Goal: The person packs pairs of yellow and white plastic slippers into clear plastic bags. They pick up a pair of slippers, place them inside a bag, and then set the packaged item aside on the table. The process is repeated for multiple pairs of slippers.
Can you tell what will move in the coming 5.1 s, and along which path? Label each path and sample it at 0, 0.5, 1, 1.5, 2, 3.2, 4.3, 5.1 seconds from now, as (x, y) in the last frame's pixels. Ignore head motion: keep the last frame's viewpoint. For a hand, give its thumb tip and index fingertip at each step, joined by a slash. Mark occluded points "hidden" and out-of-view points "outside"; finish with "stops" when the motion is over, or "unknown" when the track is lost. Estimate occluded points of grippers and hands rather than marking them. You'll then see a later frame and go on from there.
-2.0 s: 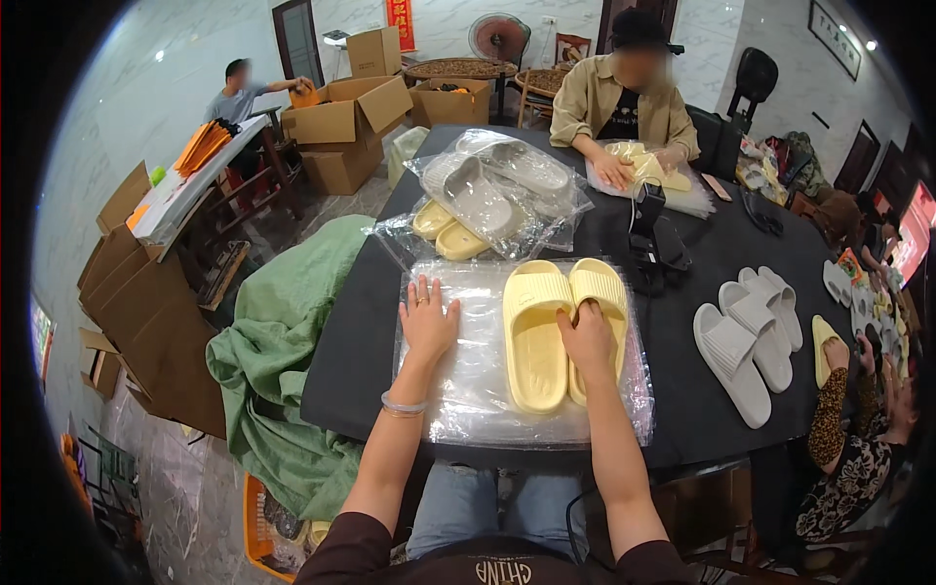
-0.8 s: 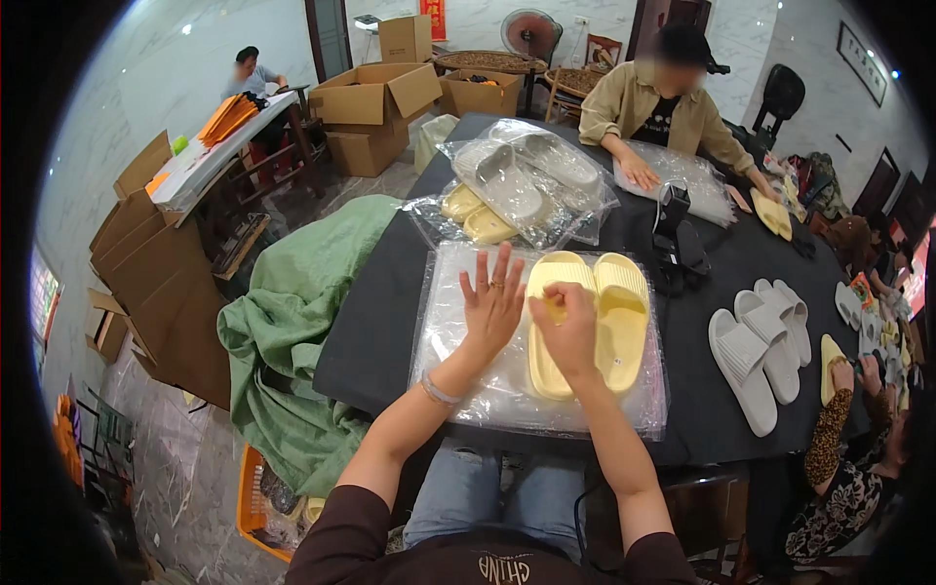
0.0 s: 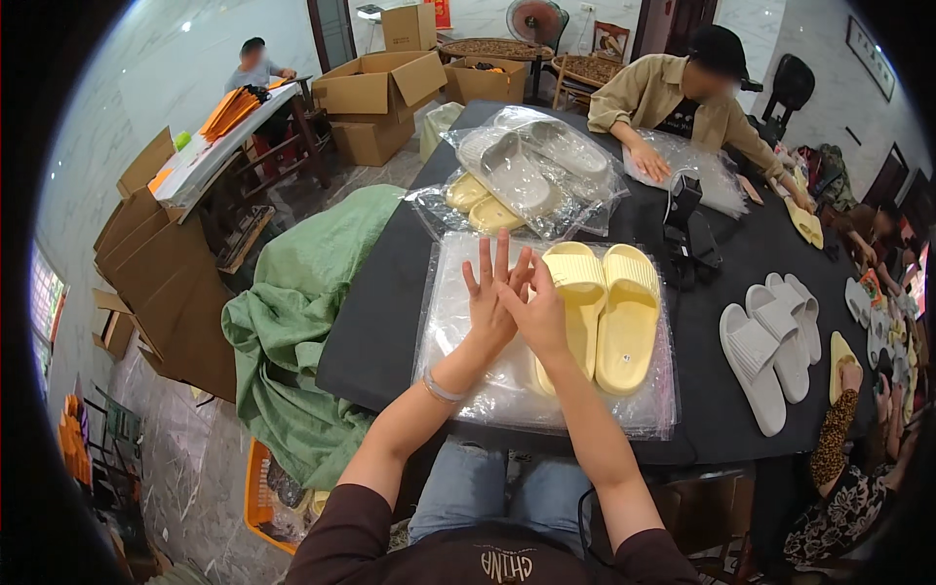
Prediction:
pair of yellow slippers: (598, 316) (598, 316) (596, 312) (564, 318) (589, 316) stops
left hand: (525, 280)/(520, 242) (515, 288)/(499, 260) (514, 288)/(499, 260) (506, 290)/(492, 262) (482, 274)/(454, 250) (474, 279)/(435, 255) unknown
right hand: (502, 285)/(528, 254) (602, 301)/(618, 302) (593, 288)/(611, 284) (568, 296)/(585, 295) (587, 296)/(604, 297) (583, 298)/(602, 296) (579, 299)/(599, 293) (585, 300)/(603, 301)

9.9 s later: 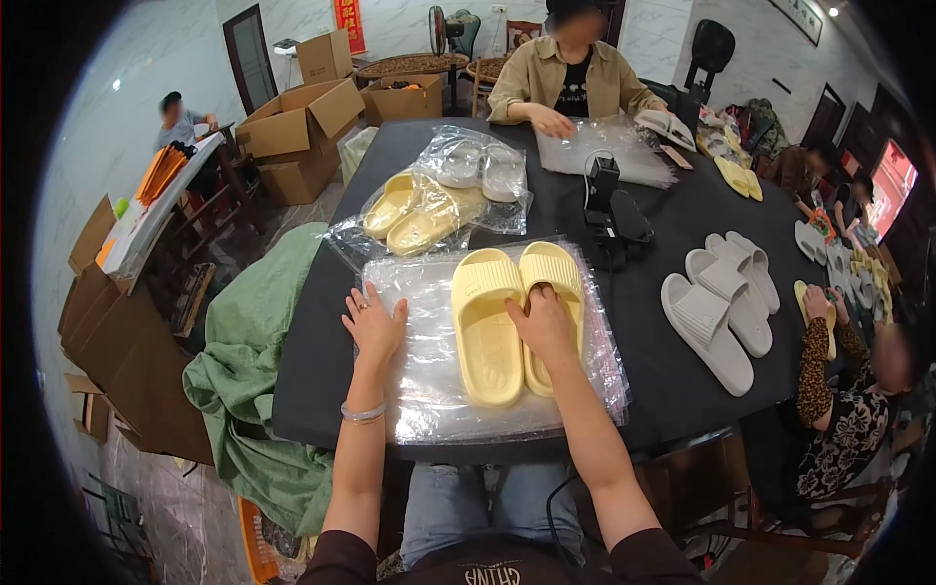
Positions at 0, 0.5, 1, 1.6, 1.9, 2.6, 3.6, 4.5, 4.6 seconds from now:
right hand: (510, 305)/(529, 298) (510, 305)/(529, 297) (510, 305)/(529, 297) (510, 305)/(530, 296) (510, 305)/(529, 296) (510, 305)/(529, 295) (509, 304)/(529, 295) (501, 323)/(513, 309) (509, 321)/(521, 306)

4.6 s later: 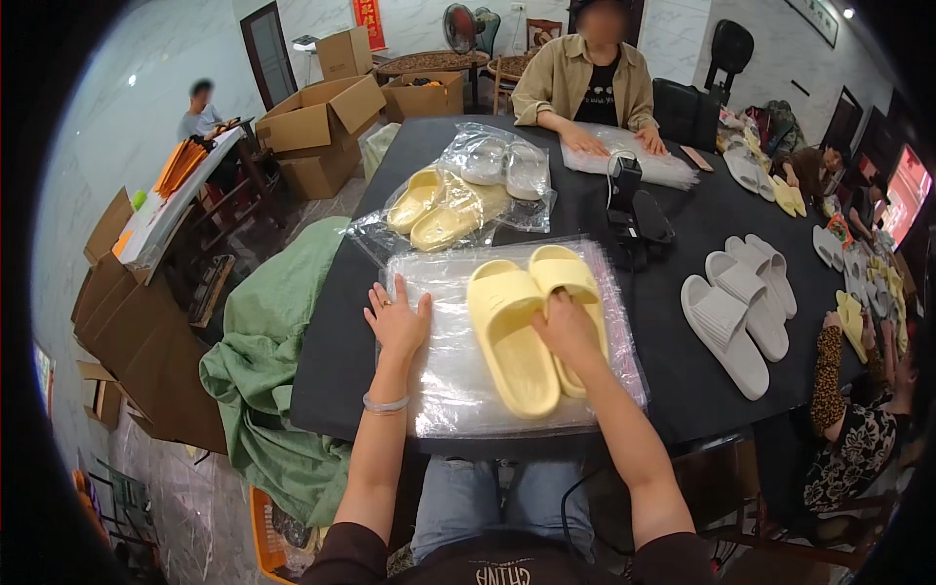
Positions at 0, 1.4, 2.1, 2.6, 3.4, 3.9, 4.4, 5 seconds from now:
pair of yellow slippers: (537, 326) (729, 310) stops
right hand: (533, 317)/(545, 303) (744, 308)/(742, 310) (707, 273)/(727, 250) (474, 277)/(474, 261) (562, 277)/(563, 263) (561, 266)/(556, 256) (531, 281)/(531, 275) (548, 274)/(547, 268)

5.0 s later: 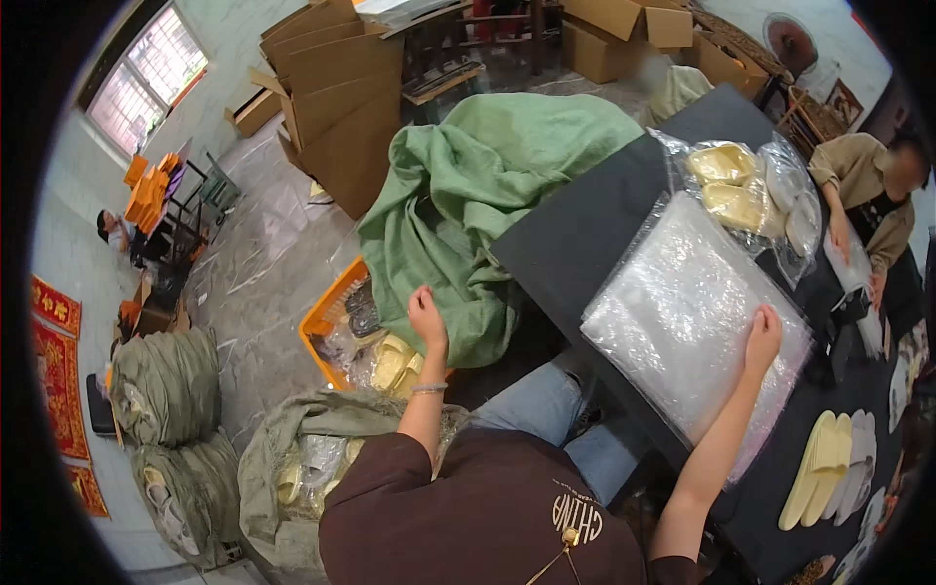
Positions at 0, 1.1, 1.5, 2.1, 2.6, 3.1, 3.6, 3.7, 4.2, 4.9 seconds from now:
pair of yellow slippers: hidden hidden hidden hidden hidden (412, 239) (779, 326) (720, 289) (693, 309) (717, 312)
clear plastic bag: hidden hidden hidden hidden (419, 226) (406, 194) (783, 265) (749, 259) (719, 296) (724, 325)
left hand: (424, 292)/(425, 286) (488, 253)/(491, 238) (495, 276)/(500, 265) (488, 232)/(485, 221) (427, 215)/(427, 214) (355, 169)/(360, 162) (782, 10)/(812, 49) (774, 57)/(795, 83) (740, 183)/(760, 213) (684, 241)/(685, 240)
right hand: (760, 312)/(762, 306) (768, 315)/(767, 309) (757, 316)/(756, 311) (754, 318)/(755, 312) (758, 317)/(759, 310) (774, 306)/(774, 299) (772, 331)/(792, 256) (777, 344)/(786, 277) (748, 386)/(749, 353) (686, 407)/(670, 384)

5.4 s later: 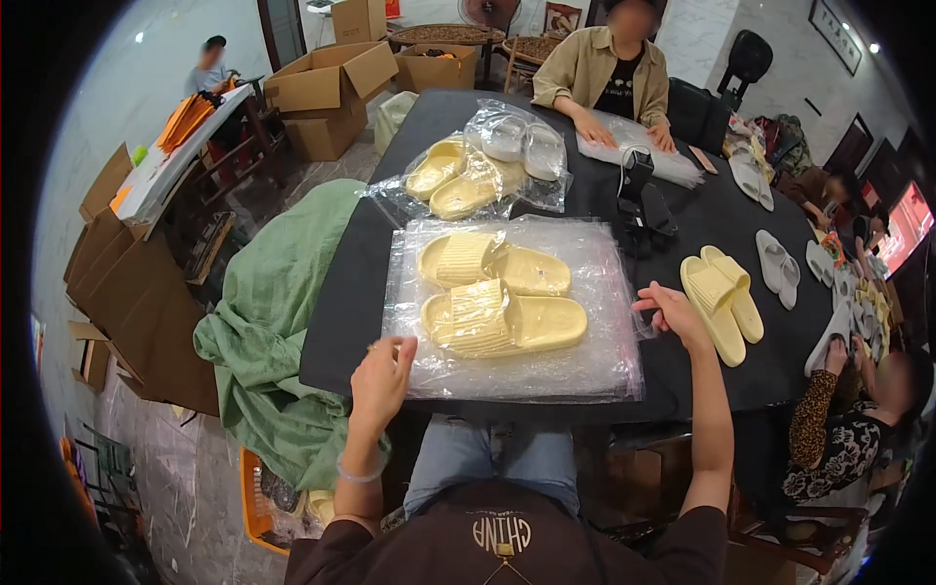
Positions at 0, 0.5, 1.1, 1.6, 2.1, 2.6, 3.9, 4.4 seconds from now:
pair of yellow slippers: (499, 294) (499, 294) (503, 280) (498, 296) (570, 292) (675, 215) (565, 301) (562, 297)
left hand: (413, 344)/(401, 341) (434, 367)/(420, 350) (426, 370)/(407, 345) (398, 354)/(386, 334) (446, 337)/(422, 301) (459, 337)/(431, 299) (423, 302)/(390, 280) (438, 304)/(416, 279)
right hand: (654, 284)/(640, 295) (568, 307)/(556, 278) (512, 287)/(502, 270) (502, 296)/(493, 282) (579, 294)/(571, 277) (684, 200)/(685, 190) (568, 281)/(576, 275) (563, 278)/(573, 269)

